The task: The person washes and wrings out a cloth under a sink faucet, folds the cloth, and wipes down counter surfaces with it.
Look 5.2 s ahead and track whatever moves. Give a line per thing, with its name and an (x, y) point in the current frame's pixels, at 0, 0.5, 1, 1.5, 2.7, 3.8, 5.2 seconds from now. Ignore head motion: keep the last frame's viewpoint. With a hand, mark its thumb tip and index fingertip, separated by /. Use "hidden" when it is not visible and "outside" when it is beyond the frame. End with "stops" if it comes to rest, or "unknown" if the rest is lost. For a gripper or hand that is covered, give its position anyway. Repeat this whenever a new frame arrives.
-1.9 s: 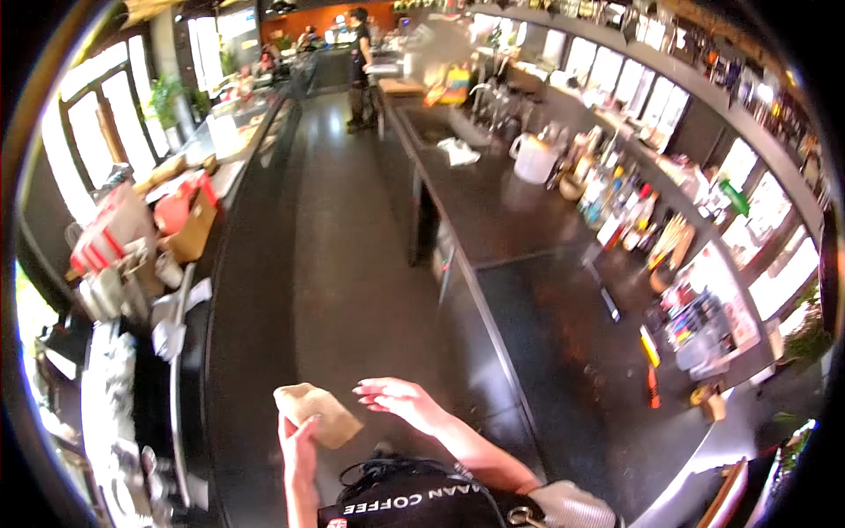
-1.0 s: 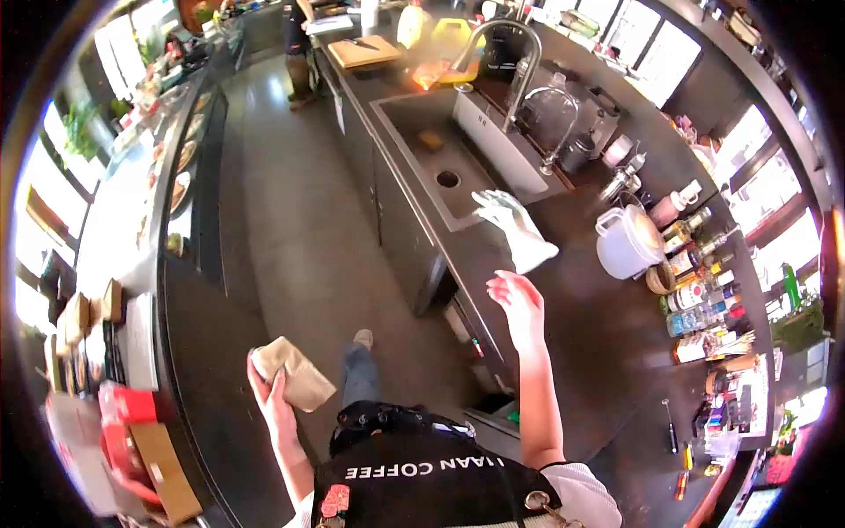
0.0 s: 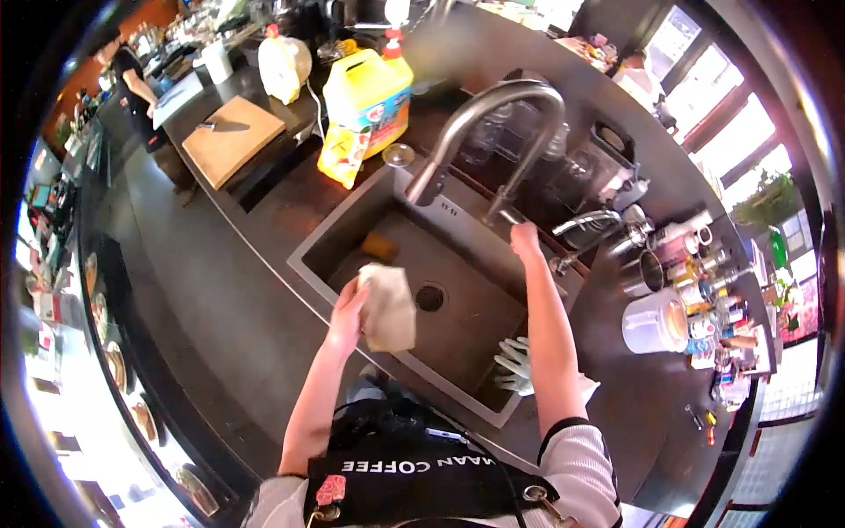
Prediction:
beige cleaning cloth: (388, 308) (421, 244) (421, 249) (410, 260) (408, 238) (394, 218) (395, 248)
left hand: (363, 287)/(369, 276) (409, 211)/(421, 217) (413, 216)/(419, 219) (416, 247)/(412, 237) (403, 205)/(408, 206) (397, 188)/(409, 196) (412, 212)/(423, 215)
right hand: (510, 233)/(508, 236) (530, 233)/(528, 242) (521, 236)/(532, 232) (424, 252)/(423, 249) (413, 248)/(413, 246) (393, 204)/(398, 204) (378, 210)/(390, 209)

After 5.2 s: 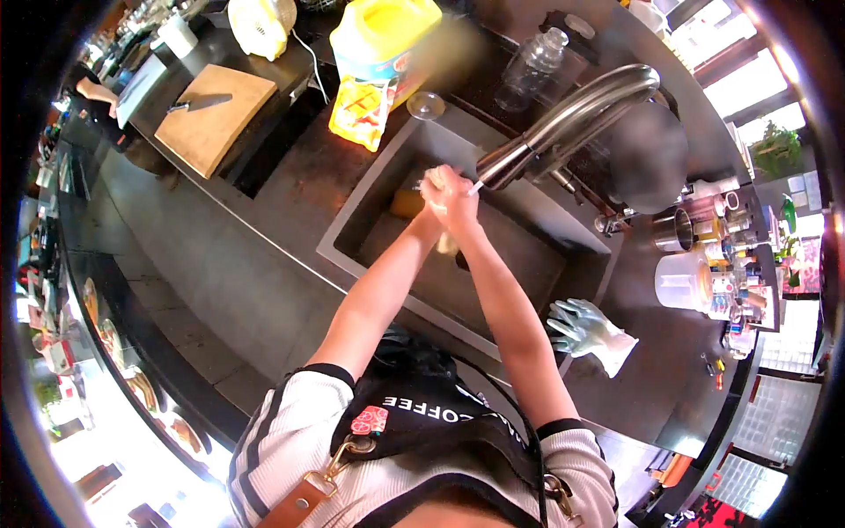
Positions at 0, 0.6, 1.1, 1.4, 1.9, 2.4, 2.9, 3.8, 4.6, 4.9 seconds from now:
beige cleaning cloth: (445, 222) (456, 215) (444, 203) (469, 228) (469, 204) (438, 199) (456, 207) (462, 202) (458, 221) (446, 213)
left hand: (459, 177)/(470, 179) (447, 164)/(473, 186) (444, 162)/(459, 161) (483, 183)/(493, 188) (463, 176)/(462, 178) (452, 149)/(452, 145) (455, 149)/(456, 144) (488, 199)/(485, 183) (489, 194)/(485, 187) (446, 182)/(455, 187)
right hand: (422, 180)/(435, 177) (455, 187)/(463, 178) (432, 172)/(443, 175) (470, 185)/(484, 188) (492, 196)/(491, 184) (448, 195)/(452, 191) (469, 170)/(470, 171) (475, 222)/(489, 205) (456, 206)/(463, 198) (451, 229)/(453, 184)

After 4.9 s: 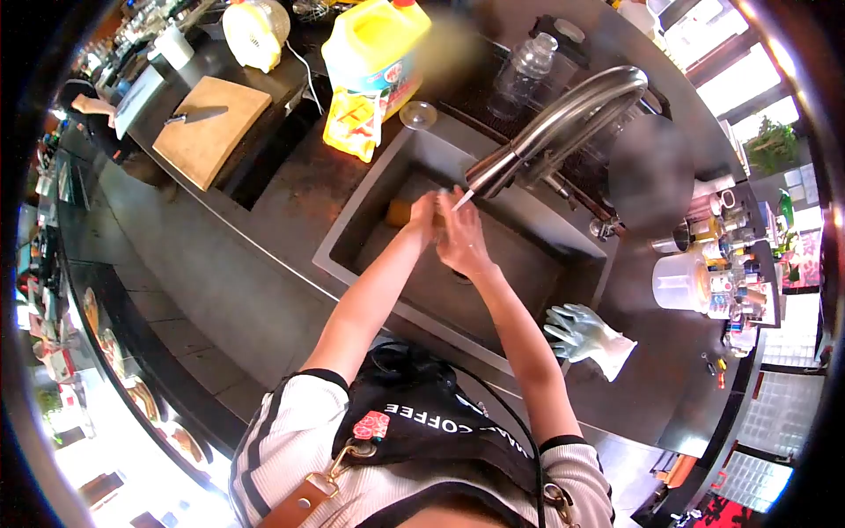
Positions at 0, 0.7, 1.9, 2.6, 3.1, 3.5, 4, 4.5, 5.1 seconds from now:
beige cleaning cloth: (440, 222) (448, 234) (453, 210) (448, 209) (458, 234) (453, 234) (455, 210) (466, 223) (440, 209)
left hand: (439, 191)/(449, 196) (465, 217)/(450, 222) (443, 189)/(434, 197) (436, 182)/(439, 179) (458, 190)/(468, 195) (454, 201)/(463, 213) (433, 187)/(427, 162) (437, 238)/(441, 217) (408, 184)/(402, 159)
right hand: (445, 238)/(446, 194) (433, 246)/(438, 241) (464, 214)/(459, 201) (466, 211)/(465, 202) (467, 188)/(476, 195) (475, 201)/(480, 194) (495, 199)/(490, 212) (506, 186)/(497, 188) (473, 214)/(481, 193)

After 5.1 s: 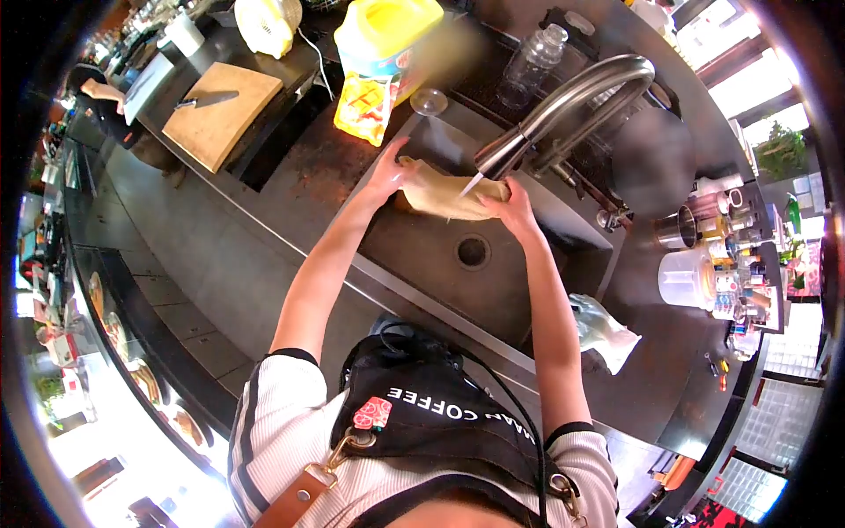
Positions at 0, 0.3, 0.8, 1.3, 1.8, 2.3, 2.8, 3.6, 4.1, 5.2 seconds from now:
beige cleaning cloth: (449, 193) (437, 196) (486, 199) (479, 194) (473, 199) (449, 202) (474, 226) (496, 247) (475, 241) (501, 258)
left hand: (417, 167)/(412, 143) (424, 203)/(430, 169) (472, 196)/(470, 179) (468, 173)/(483, 187) (463, 171)/(476, 177) (445, 182)/(453, 185) (476, 205)/(483, 217) (519, 245)/(498, 242) (477, 216)/(483, 225) (530, 246)/(502, 250)
right hand: (481, 199)/(489, 178) (453, 178)/(462, 180) (510, 187)/(502, 189) (464, 201)/(483, 190) (579, 202)/(585, 202) (566, 197)/(575, 192) (477, 246)/(472, 210) (479, 261)/(479, 253) (476, 264)/(488, 236) (482, 267)/(485, 260)

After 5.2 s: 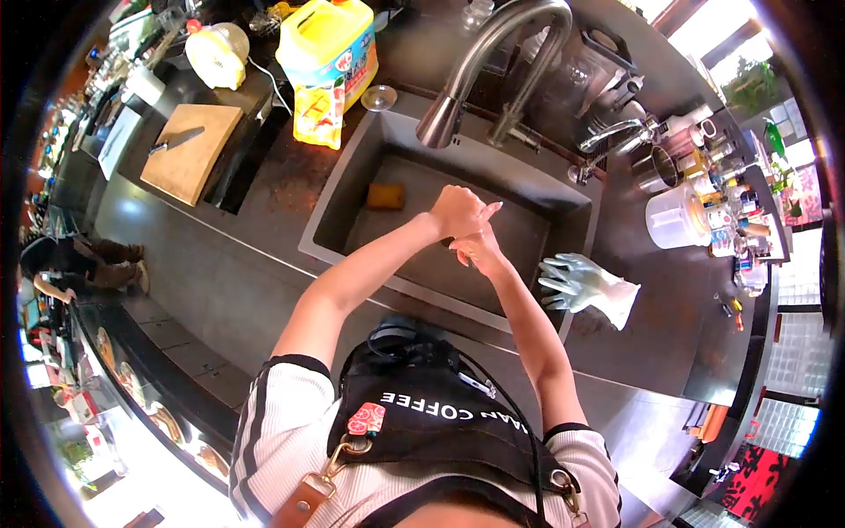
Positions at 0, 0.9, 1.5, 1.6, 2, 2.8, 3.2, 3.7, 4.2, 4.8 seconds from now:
beige cleaning cloth: (470, 227) hidden hidden hidden hidden (458, 262) (470, 239) (475, 243) (469, 247) (553, 311)
left hand: (496, 209)/(470, 219) (496, 212)/(479, 217) (497, 219)/(476, 227) (504, 228)/(484, 234) (523, 243)/(504, 240) (478, 272)/(492, 279) (460, 244)/(458, 237) (475, 240)/(483, 230) (459, 236)/(466, 226) (534, 327)/(559, 299)
right hand: (453, 240)/(456, 233) (457, 234)/(464, 234) (459, 248)/(467, 249) (466, 261)/(472, 259) (479, 263)/(482, 257) (476, 251)/(474, 228) (469, 247)/(474, 244) (460, 252)/(468, 251) (452, 266)/(474, 231) (567, 321)/(581, 301)

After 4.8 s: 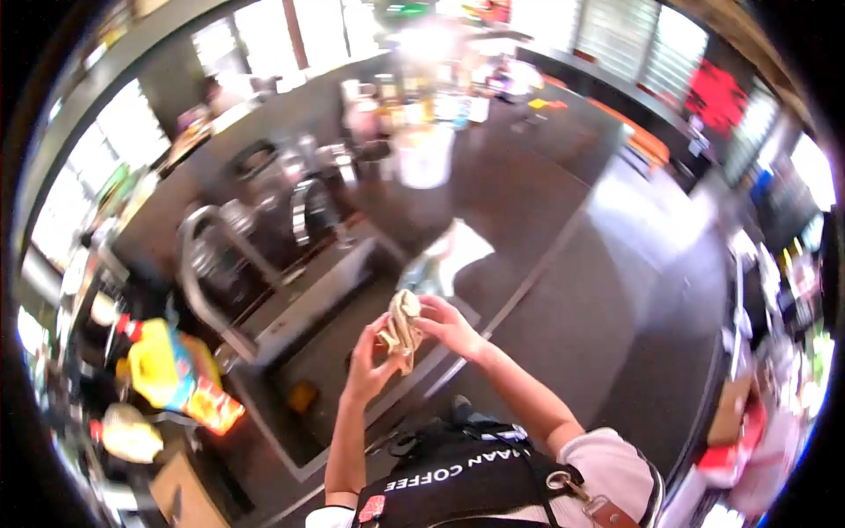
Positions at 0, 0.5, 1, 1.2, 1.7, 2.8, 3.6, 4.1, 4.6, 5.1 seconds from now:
beige cleaning cloth: (401, 330) (641, 324) (694, 297) (702, 262) (723, 222) (720, 159) (739, 179) (723, 160) (722, 167) (743, 204)
left hand: (405, 351)/(392, 322) (643, 326)/(640, 296) (767, 209)/(771, 188) (753, 183)/(756, 168) (740, 128)/(740, 122) (717, 153)/(718, 155) (738, 176)/(740, 179) (730, 166)/(729, 168) (727, 174)/(728, 176) (754, 212)/(754, 215)
right hand: (414, 321)/(409, 300) (661, 311)/(646, 302) (709, 290)/(700, 283) (714, 258)/(708, 252) (733, 222)/(728, 218) (725, 163)/(724, 163) (743, 179)/(741, 182) (719, 156)/(718, 156) (718, 158)/(717, 162) (740, 194)/(738, 199)

